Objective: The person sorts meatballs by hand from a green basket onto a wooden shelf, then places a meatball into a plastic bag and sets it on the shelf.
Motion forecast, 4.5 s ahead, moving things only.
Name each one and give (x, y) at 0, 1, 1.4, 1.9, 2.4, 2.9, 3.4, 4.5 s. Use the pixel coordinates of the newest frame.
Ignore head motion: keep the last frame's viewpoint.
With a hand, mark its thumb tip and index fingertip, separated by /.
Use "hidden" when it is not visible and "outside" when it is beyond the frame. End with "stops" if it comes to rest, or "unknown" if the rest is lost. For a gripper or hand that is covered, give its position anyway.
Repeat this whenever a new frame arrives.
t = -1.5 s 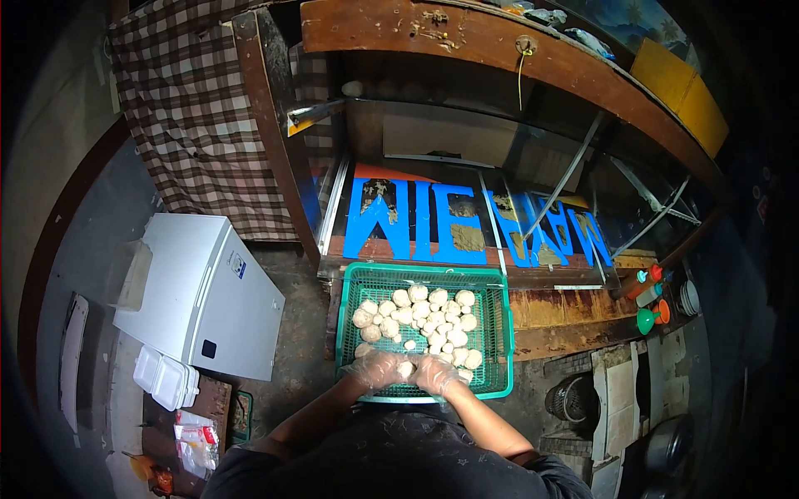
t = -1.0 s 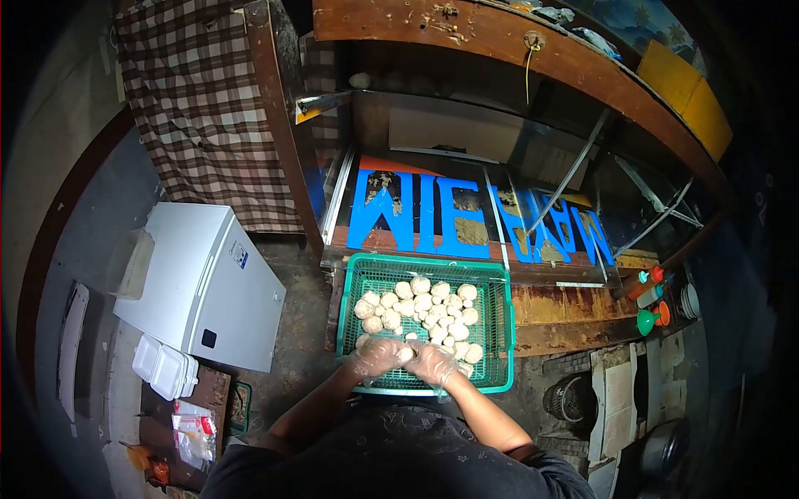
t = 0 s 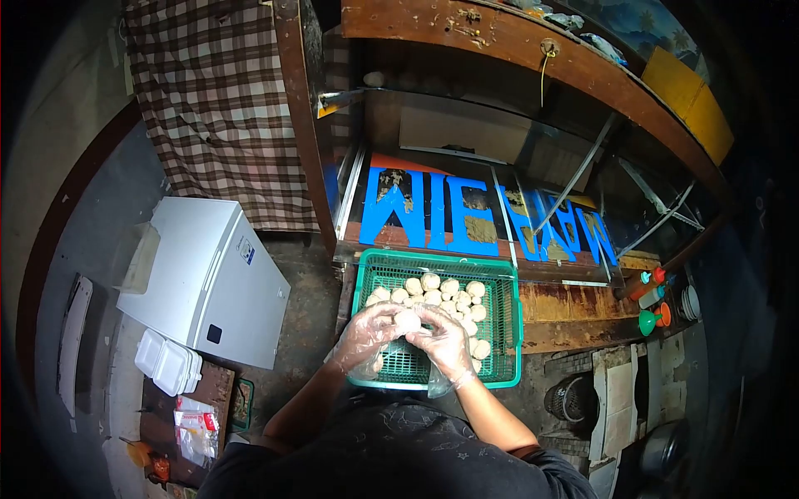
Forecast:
pale round meatball: (407, 322) (403, 257) (410, 209) (415, 121) (410, 89) hidden hidden hidden
left hand: (401, 329)/(401, 311) (394, 267)/(394, 245) (405, 225)/(397, 197) (413, 131)/(405, 110) (407, 97)/(400, 83) (412, 97)/(405, 77) (419, 185)/(415, 157) (395, 330)/(398, 308)
right hand: (408, 335)/(416, 312) (406, 274)/(417, 245) (412, 224)/(421, 195) (421, 136)/(426, 111) (418, 96)/(421, 79) (420, 99)/(423, 79) (434, 185)/(437, 153) (448, 327)/(463, 310)

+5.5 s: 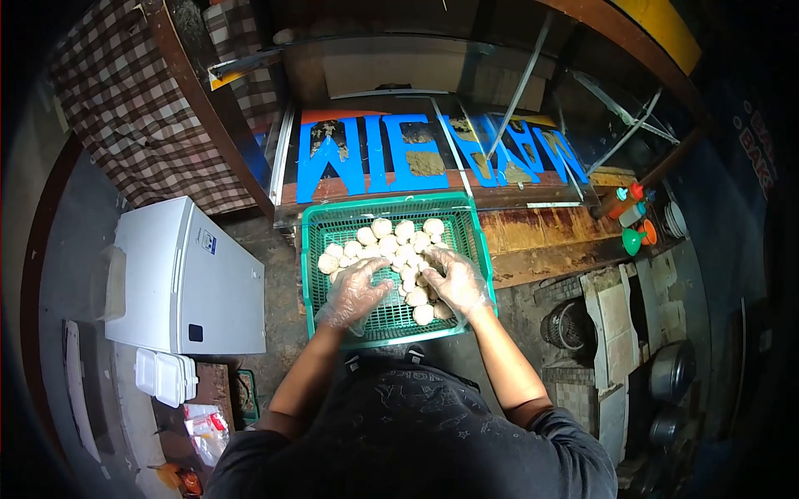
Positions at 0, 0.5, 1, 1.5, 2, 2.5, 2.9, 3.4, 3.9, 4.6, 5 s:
pale round meatball: (382, 227) (382, 227) (381, 229) (378, 228) (378, 232) (385, 251) (384, 282) (379, 285) (374, 255) (367, 194) (372, 108)
left hand: (389, 284)/(385, 263) (377, 259)/(369, 240) (376, 241)/(370, 225) (376, 234)/(369, 225) (374, 235)/(373, 224) (381, 257)/(381, 245) (381, 286)/(379, 275) (374, 294)/(373, 276) (366, 273)/(360, 246) (359, 215)/(351, 186) (364, 124)/(357, 101)
right hand: (427, 272)/(431, 252) (398, 250)/(401, 226) (386, 239)/(389, 221) (383, 240)/(388, 226) (380, 240)/(385, 222) (387, 261)/(389, 239) (393, 290)/(386, 268) (384, 298)/(387, 273) (377, 275)/(383, 241) (367, 219)/(378, 176) (371, 126)/(382, 92)

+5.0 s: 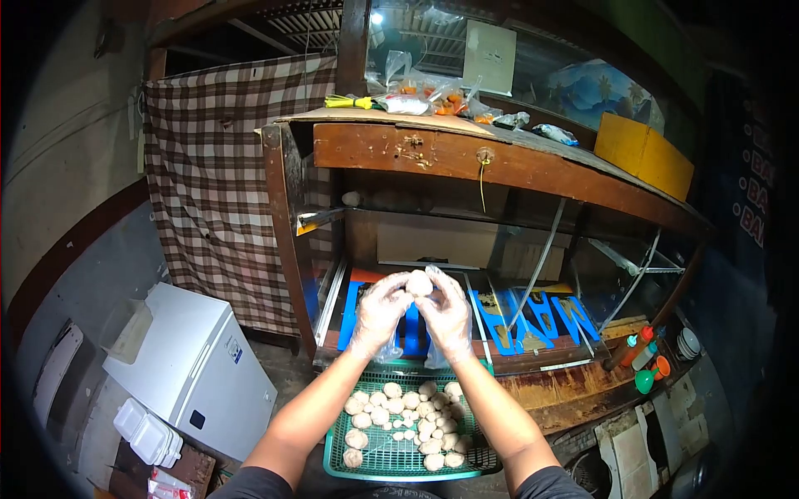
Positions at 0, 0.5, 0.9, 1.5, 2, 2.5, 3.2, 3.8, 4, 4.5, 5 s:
pale round meatball: (419, 284) (421, 222) (420, 203) hidden hidden hidden hidden hidden hidden hidden hidden
left hand: (412, 297)/(409, 277) (416, 229)/(412, 217) (416, 210)/(412, 204) (421, 323)/(419, 304) (434, 435)/(430, 418) (437, 446)/(438, 441) (439, 445)/(437, 441) (390, 381)/(382, 361) (394, 380)/(377, 356) (389, 383)/(365, 354) (339, 380)/(346, 354)
right hand: (417, 300)/(429, 273) (424, 234)/(433, 216) (424, 216)/(430, 203) (453, 278)/(461, 263) (461, 364)/(461, 355) (478, 373)/(476, 355) (500, 368)/(474, 353) (396, 445)/(413, 414) (385, 443)/(396, 419) (392, 438)/(390, 432) (383, 442)/(393, 432)

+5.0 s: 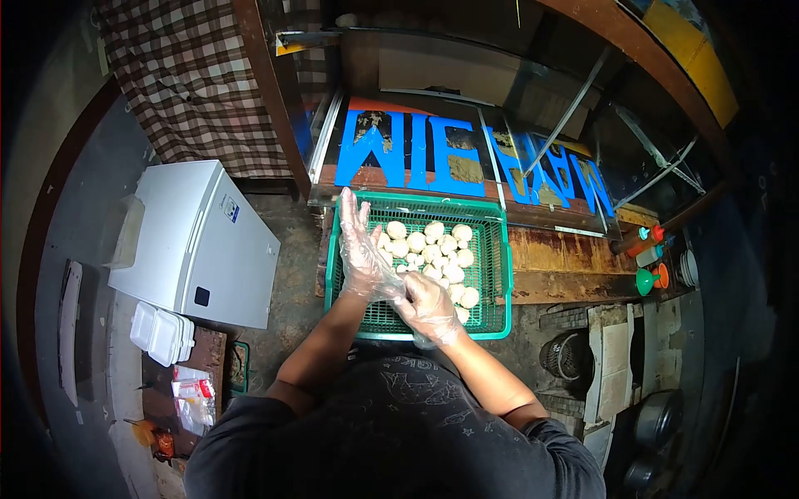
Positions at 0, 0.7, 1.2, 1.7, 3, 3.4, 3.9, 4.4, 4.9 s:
pale round meatball: (437, 298) (437, 298) (437, 298) hidden (438, 296) (440, 297) (436, 294) (429, 288) (421, 278)
left hand: (337, 221)/(345, 190) (383, 222)/(363, 182) (392, 247)/(384, 216) (391, 266)/(389, 241) (435, 301)/(433, 287) (435, 296)/(432, 291) (444, 296)/(442, 290) (422, 289)/(427, 281) (410, 280)/(413, 267)
right hand: (387, 296)/(399, 283) (393, 301)/(393, 297) (434, 274)/(449, 242) (410, 271)/(429, 240) (447, 303)/(445, 290) (443, 299)/(442, 287) (433, 301)/(434, 287) (427, 303)/(429, 281) (417, 293)/(425, 271)

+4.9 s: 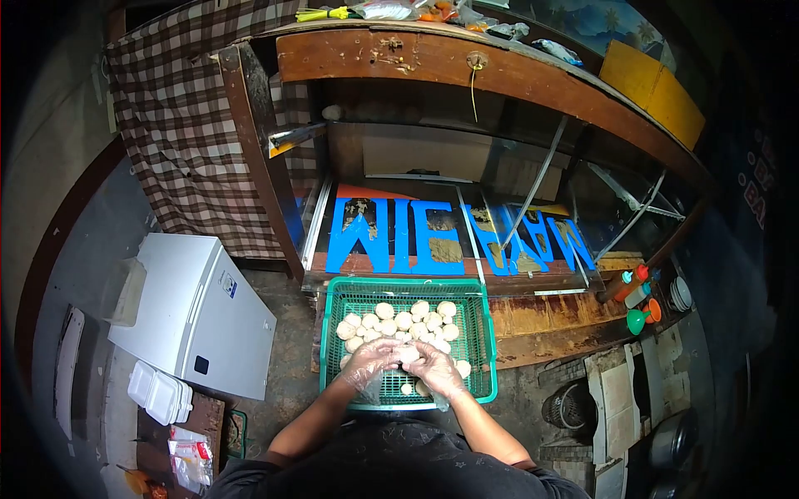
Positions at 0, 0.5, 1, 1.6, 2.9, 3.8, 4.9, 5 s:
pale round meatball: (407, 354) (425, 335) (430, 324) (423, 334) (450, 143) (434, 122) hidden hidden
left hand: (396, 356)/(400, 344) (411, 342)/(411, 325) (417, 327)/(414, 312) (410, 338)/(412, 319) (442, 147)/(436, 133) (430, 125)/(425, 113) (425, 289)/(426, 258) (421, 304)/(421, 274)
right hand: (404, 367)/(411, 347) (423, 352)/(429, 322) (430, 337)/(436, 307) (424, 348)/(435, 319) (445, 153)/(456, 135) (429, 129)/(432, 114) (452, 292)/(458, 258) (449, 307)/(456, 274)

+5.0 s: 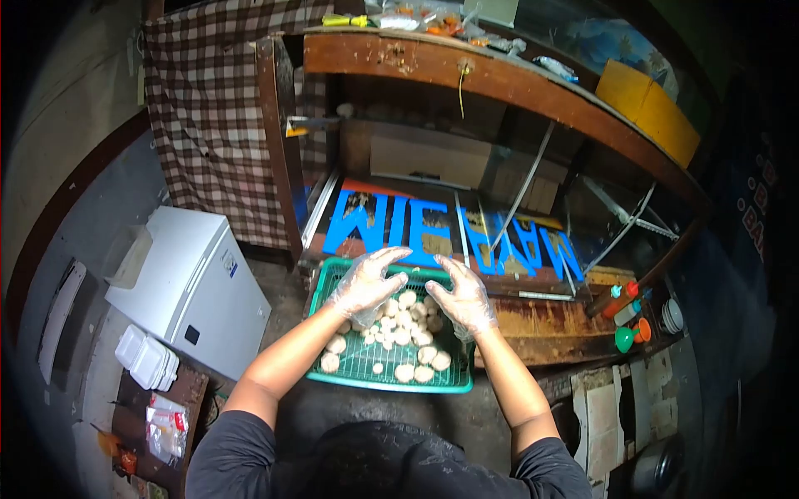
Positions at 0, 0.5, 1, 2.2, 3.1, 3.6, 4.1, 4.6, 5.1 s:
pale round meatball: (335, 343) hidden hidden (344, 344) (351, 346) (355, 342) (384, 329) (411, 336) (412, 320)
left hand: (404, 280)/(407, 253) (381, 325)/(386, 303) (379, 352)/(382, 331) (340, 348)/(336, 343) (348, 346)/(347, 340) (357, 347)/(357, 336) (381, 338)/(387, 319) (400, 342)/(405, 326) (400, 324)/(402, 306)
right hand: (430, 286)/(440, 257) (424, 323)/(435, 305) (406, 350)/(415, 331) (339, 349)/(340, 340) (350, 354)/(349, 341) (354, 349)/(355, 334) (387, 342)/(389, 319) (410, 347)/(415, 328) (415, 332)/(423, 310)

